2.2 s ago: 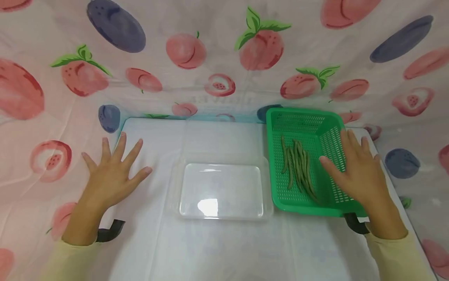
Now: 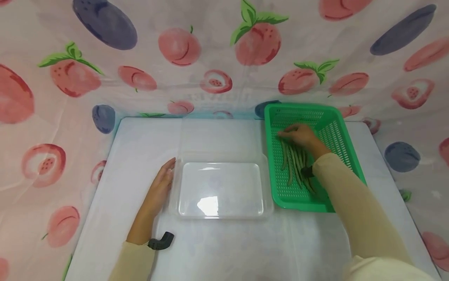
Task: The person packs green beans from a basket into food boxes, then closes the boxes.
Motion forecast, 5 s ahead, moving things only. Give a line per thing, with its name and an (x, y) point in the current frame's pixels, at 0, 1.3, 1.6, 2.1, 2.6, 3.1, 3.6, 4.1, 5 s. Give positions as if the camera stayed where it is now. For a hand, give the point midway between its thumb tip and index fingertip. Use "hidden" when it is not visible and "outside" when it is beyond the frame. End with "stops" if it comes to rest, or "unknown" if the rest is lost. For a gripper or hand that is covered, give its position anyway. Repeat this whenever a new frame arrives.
green bean: (284, 154) (286, 151) (287, 150) (289, 146) (292, 146) (288, 147) (280, 150) (268, 154) (246, 159)
right hand: (282, 133) (285, 133) (289, 131) (291, 126) (289, 132) (285, 136) (277, 137) (265, 143) (242, 149)

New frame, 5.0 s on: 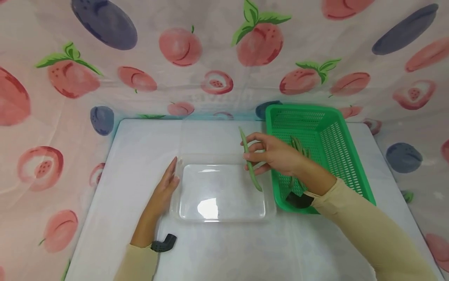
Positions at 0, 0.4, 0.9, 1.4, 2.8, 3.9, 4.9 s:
green bean: (248, 160) (237, 161) (219, 163) (209, 167) (204, 174) (205, 189) (205, 189)
right hand: (244, 150) (233, 151) (214, 155) (203, 158) (198, 165) (217, 157) (288, 128)

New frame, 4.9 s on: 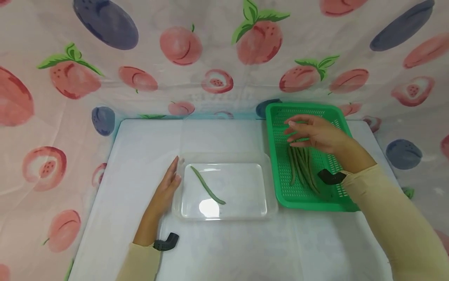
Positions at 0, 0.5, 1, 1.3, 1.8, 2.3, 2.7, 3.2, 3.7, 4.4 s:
green bean: hidden hidden hidden (299, 157) (299, 157) (300, 158) (303, 156) (302, 154) (300, 152) (289, 153)
right hand: (288, 125) (300, 131) (301, 133) (300, 135) (294, 138) (296, 140) (300, 138) (300, 134) (298, 131) (286, 137)

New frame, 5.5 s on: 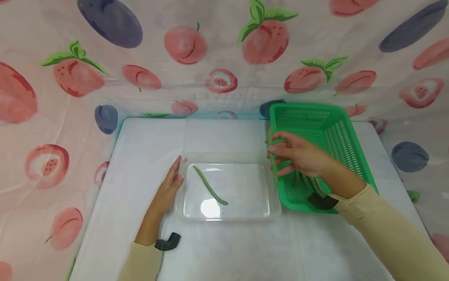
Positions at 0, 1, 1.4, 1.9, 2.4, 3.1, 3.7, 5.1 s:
green bean: (272, 160) (247, 169) (241, 171) (236, 171) (234, 171) (231, 171) (229, 173) (206, 197)
right hand: (270, 146) (240, 156) (235, 158) (230, 158) (228, 159) (225, 160) (224, 161) (266, 141)

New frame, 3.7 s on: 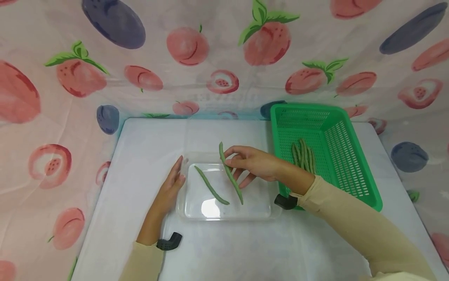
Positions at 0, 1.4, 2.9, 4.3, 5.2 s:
green bean: (230, 173) (207, 197) stops
right hand: (225, 161) (267, 141) (308, 139) (302, 145) (295, 151)

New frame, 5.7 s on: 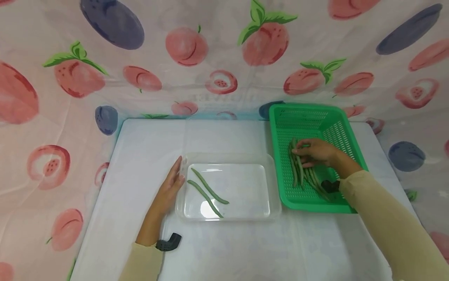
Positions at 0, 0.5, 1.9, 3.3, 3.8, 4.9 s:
green bean: (299, 162) (298, 160) (282, 162) (254, 166) (243, 171) (230, 178)
right hand: (294, 149) (295, 145) (276, 149) (248, 155) (235, 160) (222, 169)

